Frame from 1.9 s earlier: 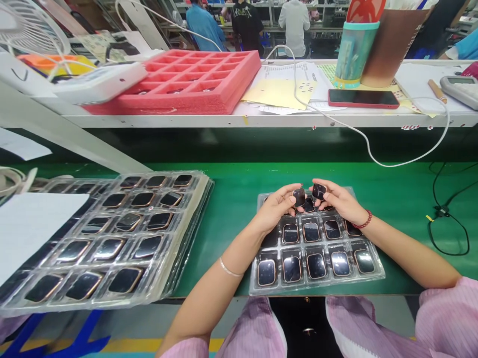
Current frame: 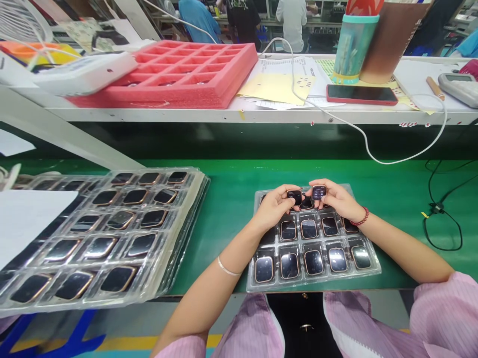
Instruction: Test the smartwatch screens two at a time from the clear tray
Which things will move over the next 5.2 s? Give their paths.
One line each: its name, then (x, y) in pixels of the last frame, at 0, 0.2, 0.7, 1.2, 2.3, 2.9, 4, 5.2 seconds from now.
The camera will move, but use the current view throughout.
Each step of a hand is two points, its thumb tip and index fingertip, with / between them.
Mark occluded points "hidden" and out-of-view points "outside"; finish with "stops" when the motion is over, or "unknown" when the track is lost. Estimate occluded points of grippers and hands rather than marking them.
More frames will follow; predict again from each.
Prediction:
left hand: (298, 201)/(301, 191) (297, 193)/(300, 190) (293, 190)/(297, 177) (296, 190)/(301, 187) (298, 195)/(301, 187) (299, 202)/(298, 189) (298, 198)/(297, 192) (299, 202)/(298, 185)
right hand: (318, 200)/(309, 186) (319, 194)/(310, 183) (322, 188)/(314, 177) (325, 182)/(318, 185) (319, 197)/(312, 184) (318, 201)/(312, 185) (319, 201)/(310, 187) (322, 186)/(313, 189)

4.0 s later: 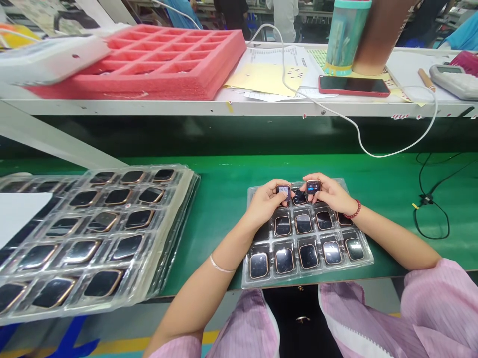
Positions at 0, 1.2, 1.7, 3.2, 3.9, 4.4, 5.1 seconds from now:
left hand: (291, 193)/(291, 187) (293, 197)/(291, 180) (290, 196)/(290, 184) (290, 196)/(287, 176) (292, 194)/(289, 178) (288, 187)/(292, 185) (288, 201)/(292, 180)
right hand: (313, 196)/(303, 182) (315, 181)/(307, 184) (312, 183)/(304, 186) (309, 197)/(303, 183) (306, 193)/(302, 183) (309, 188)/(302, 188) (313, 197)/(303, 181)

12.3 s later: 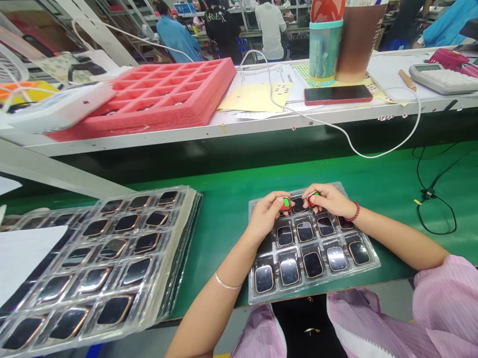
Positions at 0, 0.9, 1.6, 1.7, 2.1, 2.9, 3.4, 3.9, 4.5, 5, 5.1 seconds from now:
rose-gold smartwatch with black screen: (285, 204) (283, 200) (281, 200) (281, 200) (282, 199) (282, 196) (281, 198) (282, 197) (277, 188) (281, 194) (284, 195)
rose-gold smartwatch with black screen: (314, 199) (312, 197) (310, 193) (310, 195) (313, 198) (310, 192) (308, 192) (309, 190) (317, 179) (312, 185) (310, 189)
left hand: (288, 196)/(290, 197) (290, 201)/(290, 192) (290, 206)/(288, 192) (290, 207)/(288, 192) (288, 206)/(288, 190) (285, 209)/(289, 186) (289, 206)/(288, 188) (290, 208)/(286, 184) (273, 187)/(284, 185) (289, 203)/(284, 183) (292, 207)/(287, 184)
right hand: (305, 200)/(303, 200) (307, 206)/(302, 197) (311, 204)/(300, 190) (311, 204)/(300, 191) (310, 206)/(302, 195) (312, 205)/(303, 189) (311, 206)/(301, 188) (308, 205)/(301, 179) (320, 171)/(303, 185) (309, 198)/(305, 177) (307, 203)/(303, 180)

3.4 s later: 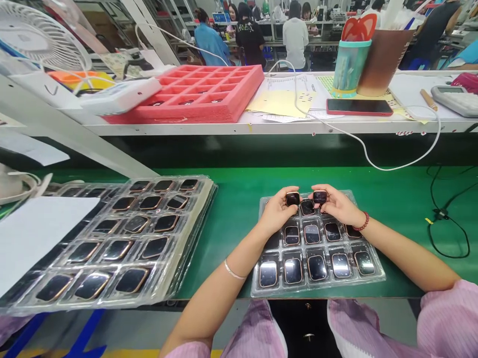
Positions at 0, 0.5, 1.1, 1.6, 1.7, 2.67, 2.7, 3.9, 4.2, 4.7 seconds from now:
rose-gold smartwatch with black screen: (293, 199) (294, 198) (290, 188) (293, 195) (296, 196) (299, 202) stops
rose-gold smartwatch with black screen: (320, 196) (321, 194) (329, 185) (324, 190) (322, 193) (323, 201) stops
left hand: (300, 207)/(300, 190) (301, 209)/(299, 186) (288, 187)/(297, 187) (301, 205)/(297, 185) (303, 209)/(300, 186) (302, 207)/(305, 190) (302, 207)/(305, 190) stops
right hand: (321, 210)/(313, 191) (319, 209)/(314, 183) (333, 177)/(315, 189) (320, 202)/(318, 182) (318, 206)/(316, 184) (318, 210)/(315, 198) (318, 209)/(315, 198) (320, 211)/(313, 200) stops

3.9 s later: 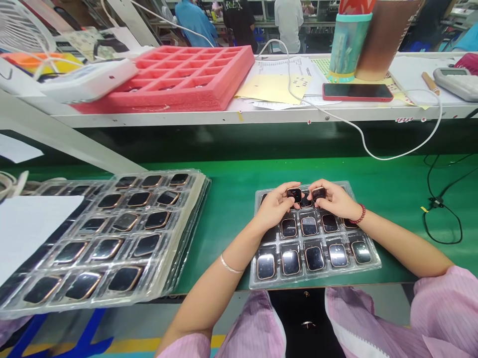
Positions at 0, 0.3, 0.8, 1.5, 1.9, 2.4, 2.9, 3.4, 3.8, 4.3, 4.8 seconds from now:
left hand: (297, 200)/(301, 185) (297, 202)/(301, 185) (296, 203)/(301, 185) (298, 201)/(301, 186) (300, 200)/(301, 192) (302, 201)/(301, 192) (298, 205)/(301, 189) (296, 204)/(300, 187) (297, 206)/(298, 185) (293, 193)/(293, 174) (293, 190)/(295, 175)
right hand: (316, 203)/(309, 192) (315, 203)/(309, 192) (315, 203)/(308, 194) (315, 199)/(309, 194) (315, 203)/(308, 194) (314, 201)/(308, 196) (316, 203)/(309, 196) (316, 205)/(308, 195) (315, 205)/(308, 195) (318, 194)/(307, 177) (321, 184)/(312, 178)

